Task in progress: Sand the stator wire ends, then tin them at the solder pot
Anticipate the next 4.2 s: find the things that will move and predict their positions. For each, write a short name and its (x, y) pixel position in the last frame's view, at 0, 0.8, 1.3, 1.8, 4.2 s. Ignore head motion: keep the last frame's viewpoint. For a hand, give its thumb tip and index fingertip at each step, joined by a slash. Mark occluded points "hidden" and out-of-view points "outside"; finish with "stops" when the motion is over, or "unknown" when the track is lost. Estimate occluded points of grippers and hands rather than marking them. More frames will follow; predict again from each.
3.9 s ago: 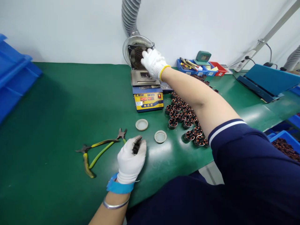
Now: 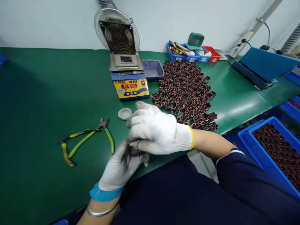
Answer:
black stator with copper windings: (135, 149) (139, 150) (151, 133) (150, 119) (129, 80)
small dark piece of sandpaper: hidden hidden hidden (107, 133) (116, 135)
left hand: (132, 138)/(139, 138) (113, 146)/(116, 155) (118, 133)/(119, 135) (115, 126)/(117, 127) (130, 130)/(123, 120)
right hand: (128, 142)/(129, 145) (142, 157)/(132, 138) (154, 137)/(142, 124) (155, 125)/(147, 117) (125, 87)/(129, 81)

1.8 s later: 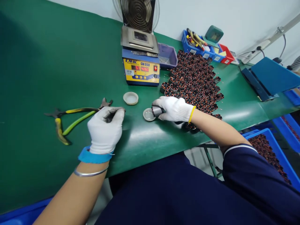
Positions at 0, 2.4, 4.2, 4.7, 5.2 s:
black stator with copper windings: (157, 110) (147, 61) hidden hidden hidden
black stator with copper windings: (182, 118) (182, 118) hidden (138, 139) (146, 145)
small dark piece of sandpaper: (111, 116) (122, 120) hidden hidden hidden
left hand: (121, 111)/(122, 111) (138, 117)/(130, 106) unknown
right hand: (161, 116)/(154, 107) (142, 69)/(147, 62) (147, 143)/(149, 111) (147, 128)/(147, 131) (149, 146)/(147, 144)

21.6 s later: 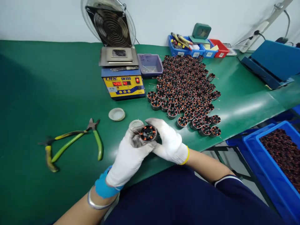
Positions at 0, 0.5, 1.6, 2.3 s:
black stator with copper windings: (148, 134) (149, 132) (147, 122) (149, 117)
left hand: (156, 140)/(141, 127) (123, 127)/(118, 138) (101, 109)/(101, 118) (101, 109)/(101, 116)
right hand: (146, 145)/(145, 122) (148, 139)/(139, 123) (149, 128)/(141, 113) (149, 120)/(143, 112)

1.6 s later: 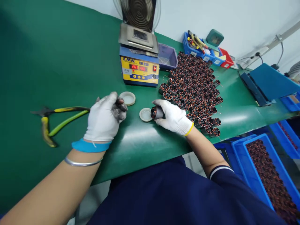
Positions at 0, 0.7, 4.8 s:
right hand: (158, 119)/(152, 103) (160, 111)/(155, 102) (149, 121)/(147, 104)

